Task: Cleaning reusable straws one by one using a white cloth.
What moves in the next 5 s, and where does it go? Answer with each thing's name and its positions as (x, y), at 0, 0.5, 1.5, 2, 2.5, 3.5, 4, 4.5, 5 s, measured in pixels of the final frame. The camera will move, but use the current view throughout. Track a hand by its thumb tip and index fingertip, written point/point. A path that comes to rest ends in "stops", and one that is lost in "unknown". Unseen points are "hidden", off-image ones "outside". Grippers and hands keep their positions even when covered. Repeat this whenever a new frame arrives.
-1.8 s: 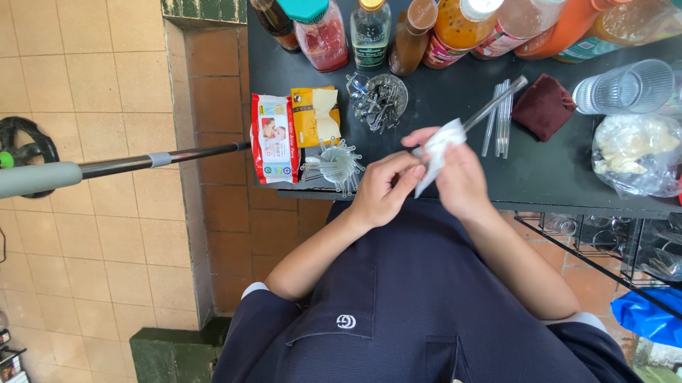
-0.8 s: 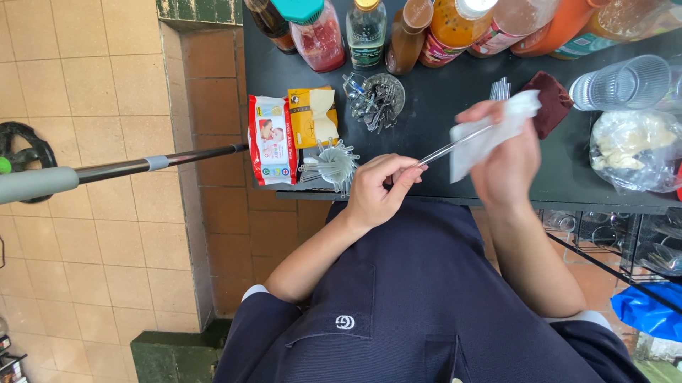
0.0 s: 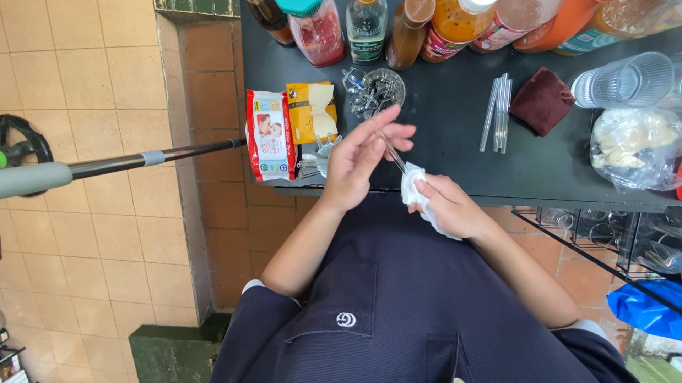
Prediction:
clear glass straw: (401, 164) (370, 165) (408, 173) (399, 176) (376, 154) (429, 140) (475, 115) (477, 116) (481, 115)
white cloth wipe: (417, 191) (437, 167) (405, 189) (412, 204) (409, 189) (471, 183) (527, 185) (536, 182) (479, 164)
left hand: (380, 140)/(392, 108) (338, 143)/(344, 132) (392, 160)/(391, 147) (374, 153)/(377, 142) (353, 139)/(355, 129) (425, 140)/(420, 131) (496, 144)/(489, 147) (500, 159)/(501, 156) (466, 174)/(462, 172)
right hand: (419, 182)/(411, 202) (435, 173)/(418, 168) (406, 181)/(410, 185) (408, 196)/(404, 214) (405, 182)/(407, 188) (471, 178)/(462, 184) (536, 175)/(520, 175) (543, 172)/(530, 174) (495, 157)/(480, 158)

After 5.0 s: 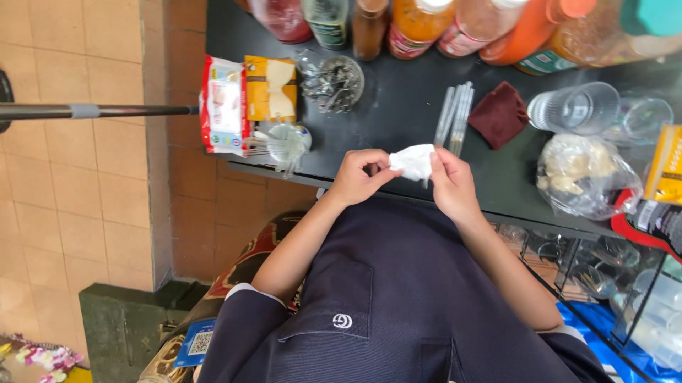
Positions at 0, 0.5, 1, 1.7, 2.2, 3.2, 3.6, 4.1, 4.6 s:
clear glass straw: hidden hidden hidden hidden hidden (226, 122) (196, 108) (298, 103) (289, 113)
white cloth wipe: (412, 162) (322, 168) (274, 167) (299, 147) (319, 147) (329, 138) (322, 133) (285, 123) (290, 127)
left hand: (398, 169)/(394, 167) (290, 162)/(283, 172) (261, 150)/(271, 162) (269, 161)/(271, 160) (262, 141)/(266, 139) (223, 127)/(215, 119) (152, 121)/(159, 120) (278, 158)/(267, 154) (270, 159)/(282, 152)
right hand: (429, 158)/(418, 156) (338, 156)/(340, 141) (276, 172)/(274, 155) (301, 152)/(287, 133) (352, 151)/(343, 151) (350, 128)/(333, 121) (343, 122)/(326, 111) (298, 134)/(296, 107) (292, 98)/(285, 120)

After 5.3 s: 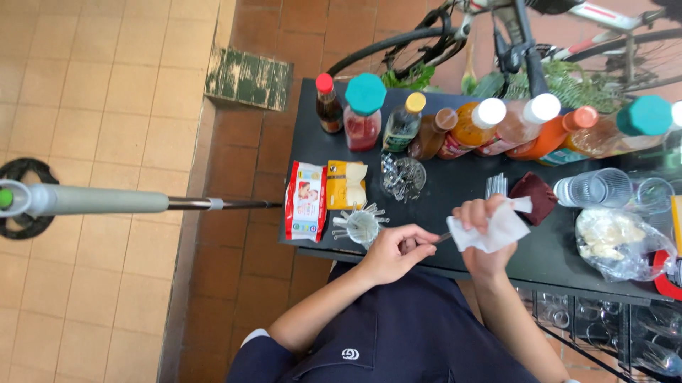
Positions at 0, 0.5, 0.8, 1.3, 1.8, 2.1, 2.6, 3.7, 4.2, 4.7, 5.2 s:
clear glass straw: (469, 223) (467, 204) (480, 230) (476, 226) (473, 213) (475, 231) (478, 219) (480, 223) (501, 214) (534, 203) (498, 223)
white cloth wipe: (492, 228) (442, 232) (504, 223) (486, 224) (451, 236) (491, 232) (461, 241) (516, 221) (532, 211) (525, 230) (509, 237)
left hand: (432, 250)/(436, 239) (434, 242)/(441, 237) (438, 246)/(443, 240) (438, 246)/(440, 243) (432, 243)/(439, 242) (436, 249)/(439, 244) (430, 244)/(437, 239) (441, 248)/(446, 237) (464, 238)/(466, 229) (503, 235)/(506, 227) (486, 219)/(485, 201)
right hand: (509, 204)/(490, 219) (453, 218)/(438, 219) (528, 207)/(505, 212) (500, 209)/(474, 214) (468, 219)/(447, 226) (502, 222)/(483, 223) (468, 226)/(455, 228) (523, 203)/(508, 204) (533, 197)/(524, 192) (516, 224)/(509, 214) (501, 232)/(489, 236)

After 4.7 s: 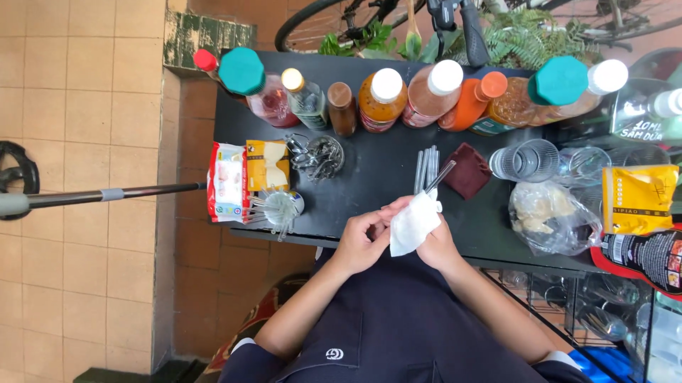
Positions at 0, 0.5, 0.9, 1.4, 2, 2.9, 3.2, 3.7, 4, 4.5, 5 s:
clear glass straw: (424, 193) (399, 213) (331, 240) (307, 253) (265, 259) (296, 280) (286, 275) (299, 281) (292, 271) (279, 242) (349, 262)
white cloth wipe: (413, 222) (408, 227) (337, 251) (321, 270) (339, 278) (279, 288) (289, 290) (291, 289) (301, 290) (313, 285) (341, 271)
left hand: (392, 228)/(396, 219) (363, 215)/(364, 195) (307, 226)/(311, 215) (276, 244)/(286, 227) (247, 242)/(242, 231) (288, 273)/(287, 261) (266, 256)/(269, 246) (288, 269)/(291, 261) (265, 249)/(268, 240) (259, 230)/(258, 221) (338, 254)/(340, 245)
right hand: (404, 216)/(398, 206) (400, 222)/(390, 226) (334, 245)/(326, 241) (314, 264)/(313, 270) (332, 277)/(327, 281) (287, 280)/(294, 258) (295, 284)/(299, 288) (297, 282)/(292, 278) (306, 287)/(303, 291) (315, 280)/(311, 287) (349, 261)/(339, 260)

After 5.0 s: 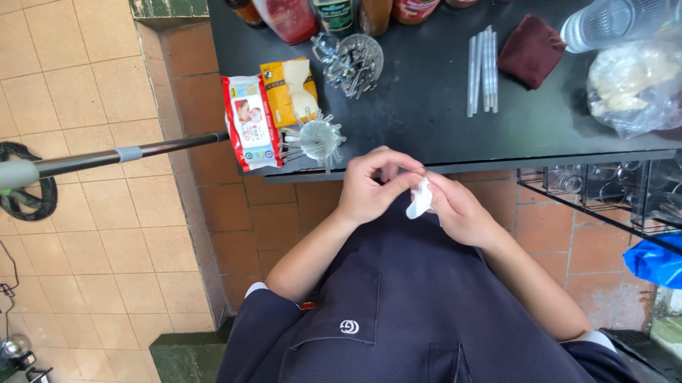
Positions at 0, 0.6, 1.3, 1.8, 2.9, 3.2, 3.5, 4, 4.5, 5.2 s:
clear glass straw: (432, 186) (468, 112) (564, 102) (570, 85) (567, 63) (561, 78) (563, 62) (496, 120) (487, 109) (518, 130)
white cloth wipe: (420, 199) (524, 139) (593, 88) (624, 64) (532, 98) (602, 58) (534, 101) (507, 139) (504, 141) (512, 134)
left hand: (418, 178)/(420, 166) (409, 111)/(401, 105) (513, 131)/(517, 118) (518, 115)/(527, 129) (521, 114)/(516, 107) (516, 111)/(516, 121) (522, 111)/(517, 111) (477, 102)/(482, 81) (462, 84)/(461, 71) (493, 91)/(498, 77)
right hand: (429, 186)/(413, 188) (520, 132)/(498, 137) (593, 79)/(577, 86) (659, 40)/(619, 65) (555, 76)/(529, 88) (635, 30)/(617, 39) (552, 76)/(522, 91) (505, 125)/(489, 150) (499, 126)/(485, 147) (510, 122)/(496, 147)

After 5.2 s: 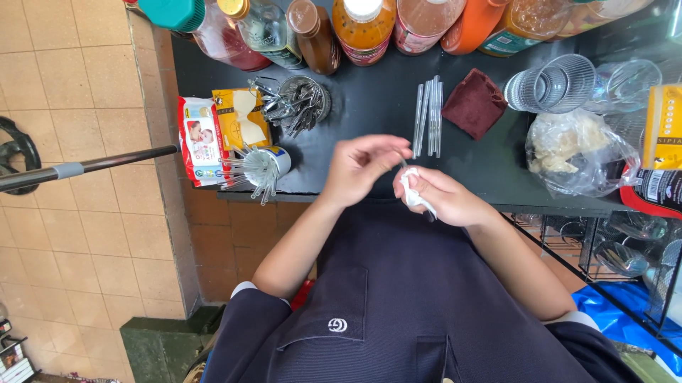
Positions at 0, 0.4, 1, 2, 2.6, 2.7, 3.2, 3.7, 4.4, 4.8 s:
clear glass straw: (416, 187) (384, 147) (442, 124) (459, 128) (445, 118) (406, 147) (397, 156) (408, 164) (377, 112) (403, 117)
white cloth wipe: (413, 189) (411, 189) (451, 128) (444, 143) (426, 160) (413, 175) (407, 174) (403, 164) (460, 154) (465, 155)
left hand: (393, 151)/(400, 137) (369, 128)/(368, 115) (383, 141)/(377, 138) (415, 175)/(409, 176) (395, 164)/(392, 161) (383, 145)/(390, 125) (379, 145)/(377, 126) (400, 153)/(401, 145) (376, 143)/(370, 141) (390, 160)/(398, 154)
right hand: (410, 179)/(401, 198) (407, 176)/(398, 191) (487, 130)/(462, 95) (458, 133)/(434, 133) (438, 144)/(414, 144) (417, 162)/(397, 169) (405, 175)/(394, 184) (404, 163)/(392, 172) (460, 142)/(441, 147) (465, 141)/(446, 146)

